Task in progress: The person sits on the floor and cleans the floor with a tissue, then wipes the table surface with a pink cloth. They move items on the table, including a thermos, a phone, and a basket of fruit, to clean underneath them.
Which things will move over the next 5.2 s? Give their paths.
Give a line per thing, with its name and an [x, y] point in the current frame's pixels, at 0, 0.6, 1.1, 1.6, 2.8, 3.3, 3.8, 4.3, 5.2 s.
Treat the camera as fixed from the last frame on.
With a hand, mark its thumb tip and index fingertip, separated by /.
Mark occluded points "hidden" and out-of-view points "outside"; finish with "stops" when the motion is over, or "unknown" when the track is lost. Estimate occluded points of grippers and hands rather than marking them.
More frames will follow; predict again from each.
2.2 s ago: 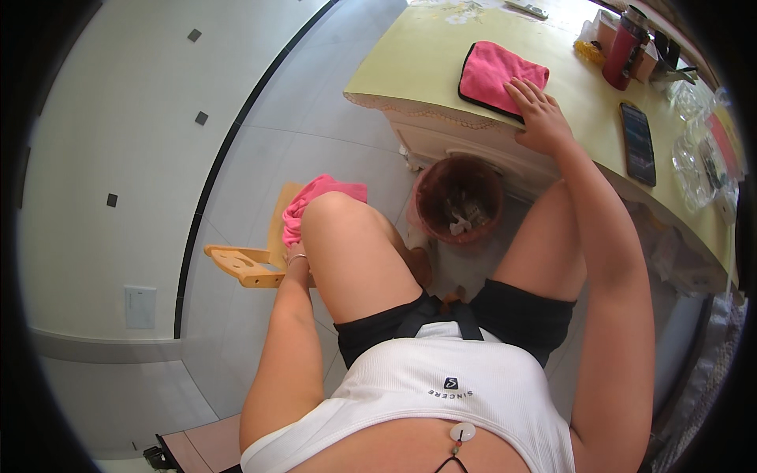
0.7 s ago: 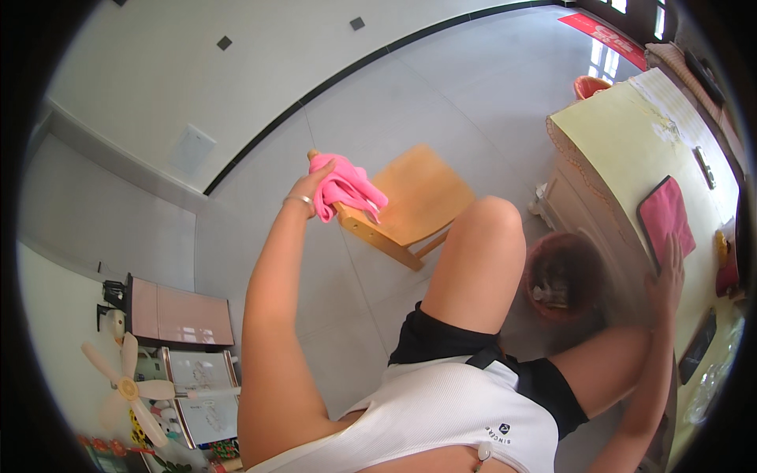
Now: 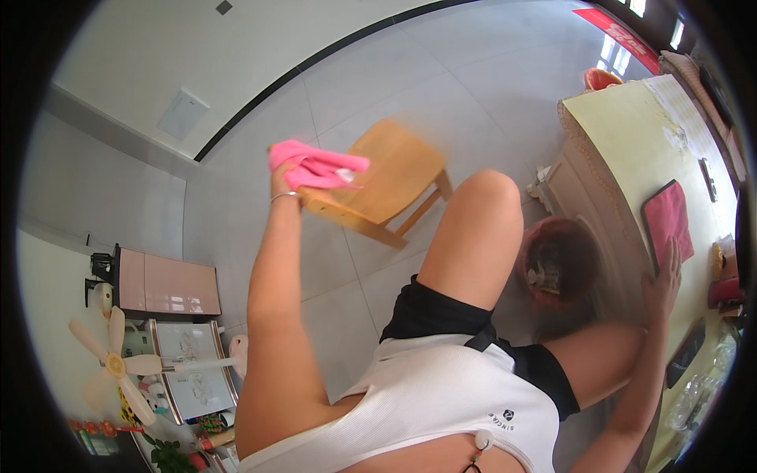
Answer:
small wooden chair: [369, 189] [310, 232] [309, 223] [309, 223] [309, 223] [310, 217] [309, 210] stops
plain pink towel: [313, 166] [234, 244] [217, 240] [179, 252] [257, 244] [245, 237] stops
white tissue: [536, 278] [536, 278] [536, 278] [536, 278] [536, 278] [536, 278] [536, 278] [536, 278] [526, 253]
left hand: [304, 159]/[308, 148] [206, 247]/[212, 250] [189, 254]/[193, 266] [121, 240]/[129, 246] [250, 214]/[221, 191] [339, 267]/[330, 231] [318, 371]/[304, 352] [283, 285]/[277, 265] [476, 270]/[470, 251]
right hand: [655, 276]/[672, 237] [656, 279]/[676, 242] [656, 278]/[674, 242] [653, 277]/[670, 241] [641, 279]/[672, 238] [636, 277]/[665, 235] [639, 272]/[665, 234] [648, 272]/[676, 241] [530, 257]/[534, 255]

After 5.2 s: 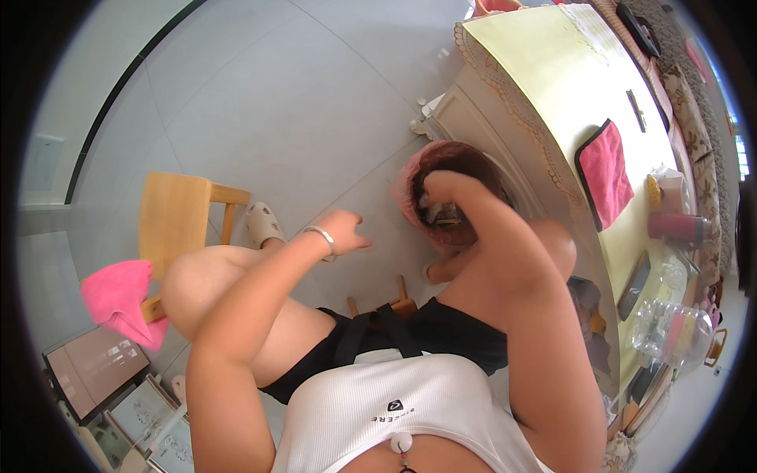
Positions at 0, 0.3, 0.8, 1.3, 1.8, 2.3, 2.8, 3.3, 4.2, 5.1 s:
trash bin with pink liner: [447, 195] [447, 190] [384, 154] [236, 109] [227, 119] stops
white tissue: [427, 201] [450, 194] [426, 144] [442, 111] [411, 113] [402, 62] [425, 82] [422, 120] [255, 93] [407, 97]
left hand: [373, 243]/[360, 218] [423, 211]/[413, 212] [351, 188]/[352, 187] [233, 138]/[243, 139] [231, 135]/[225, 153] [217, 189]/[185, 170] [213, 197]/[182, 174] [209, 204]/[178, 177] [216, 196]/[180, 172] [212, 199]/[182, 171]
right hand: [433, 205]/[437, 201] [455, 184]/[457, 181] [446, 133]/[439, 128] [464, 101]/[454, 97] [430, 103]/[424, 104] [410, 45]/[407, 48] [425, 69]/[426, 70] [428, 107]/[431, 109] [263, 73]/[257, 75] [407, 97]/[404, 93]

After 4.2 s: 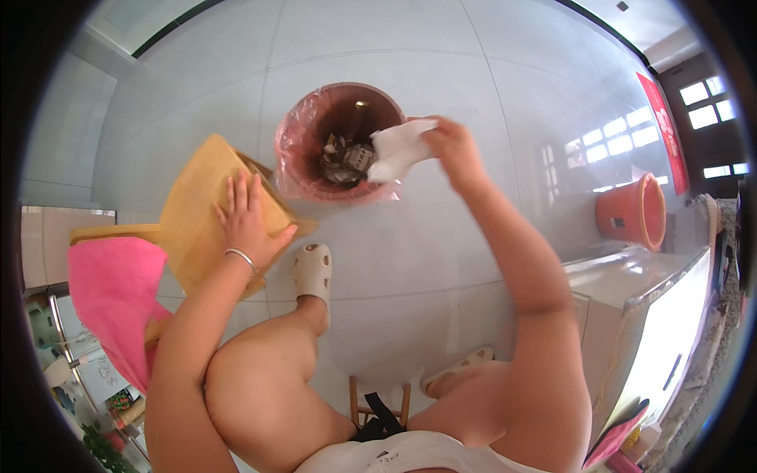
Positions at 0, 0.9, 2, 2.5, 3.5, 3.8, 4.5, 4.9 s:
white tissue: [400, 149] [515, 219] [444, 191] [498, 177] [536, 233] [476, 251] [547, 194] [532, 172]
right hand: [425, 132]/[414, 125] [516, 221]/[515, 214] [452, 198]/[445, 193] [497, 178]/[498, 176] [528, 230]/[533, 230] [476, 269]/[475, 247] [531, 198]/[545, 194] [510, 169]/[529, 169]

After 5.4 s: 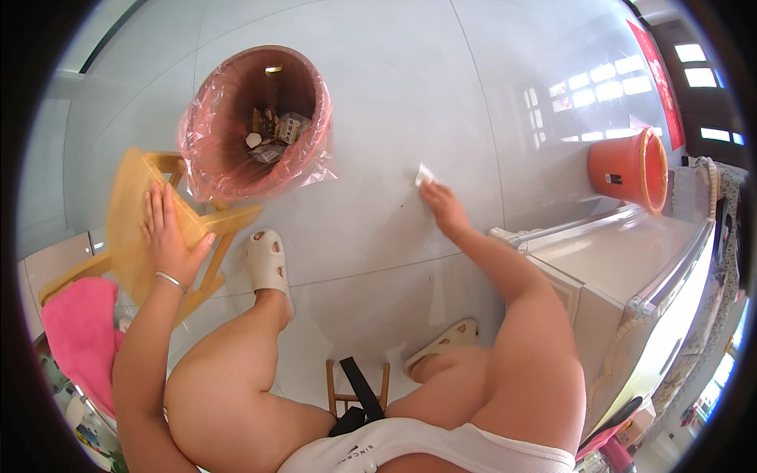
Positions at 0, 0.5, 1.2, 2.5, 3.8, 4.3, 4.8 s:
white tissue: [423, 176] [398, 115] [333, 197] [343, 255] [375, 284] [399, 252] [432, 251]
left hand: [203, 234]/[166, 184] [212, 236]/[170, 185] [220, 229]/[173, 180] [223, 219]/[176, 175] [214, 212]/[174, 170] unknown
right hand: [435, 204]/[421, 189] [392, 130]/[394, 117] [350, 204]/[335, 205] [341, 263]/[345, 260] [382, 293]/[382, 290] [409, 265]/[405, 263] [440, 252]/[441, 252]

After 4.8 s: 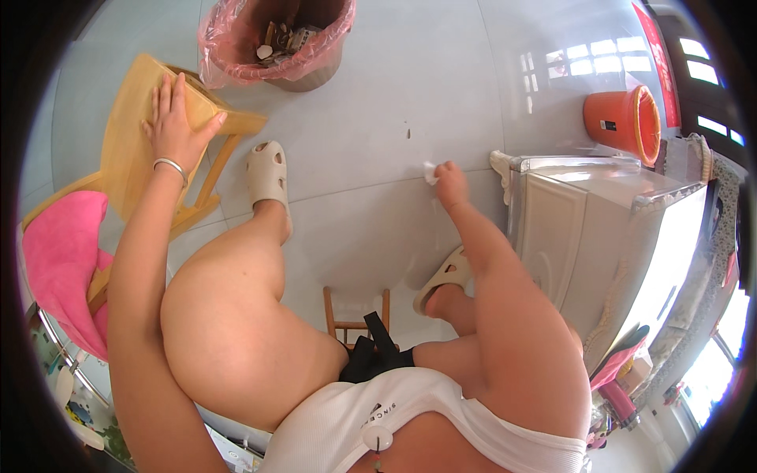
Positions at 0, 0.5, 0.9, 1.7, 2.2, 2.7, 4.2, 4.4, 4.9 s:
white tissue: [431, 173] [449, 187] [443, 173] [430, 145] [420, 156] [302, 183] [295, 193] [384, 135] [343, 120]
right hand: [439, 174]/[439, 174] [437, 185]/[441, 184] [476, 202]/[475, 203] [428, 143]/[430, 144] [409, 165]/[423, 157] [314, 197]/[302, 184] [307, 199]/[301, 189] [384, 141]/[385, 139] [355, 133]/[340, 121]

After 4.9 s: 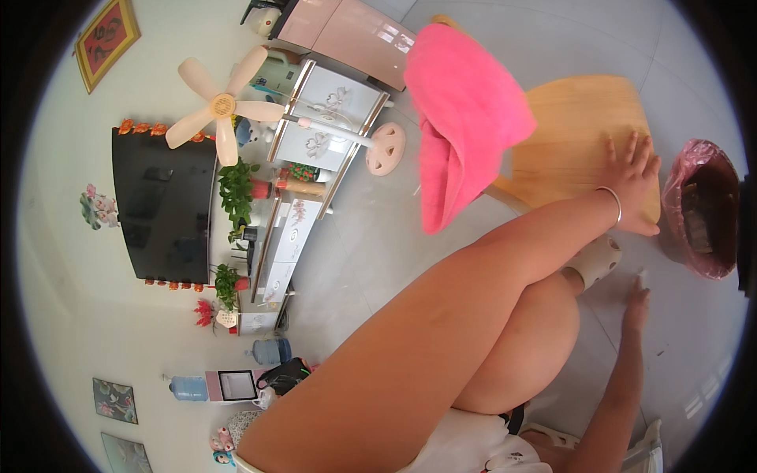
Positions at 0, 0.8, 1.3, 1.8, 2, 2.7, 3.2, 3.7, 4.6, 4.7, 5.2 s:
white tissue: [642, 279] [680, 382] [662, 347] [683, 325] [662, 340] [643, 347] [637, 348] [666, 335] [639, 348] stops
left hand: [650, 233]/[653, 157] [631, 195]/[641, 131] [632, 197]/[646, 141] stops
right hand: [637, 297]/[641, 277] [679, 384]/[676, 388] [655, 358]/[664, 346] [680, 342]/[683, 326] [659, 358]/[663, 339] [636, 356]/[645, 344] [634, 352]/[640, 351] [666, 341]/[669, 335] [635, 357]/[640, 348] [633, 357]/[638, 346] [632, 352]/[632, 352]

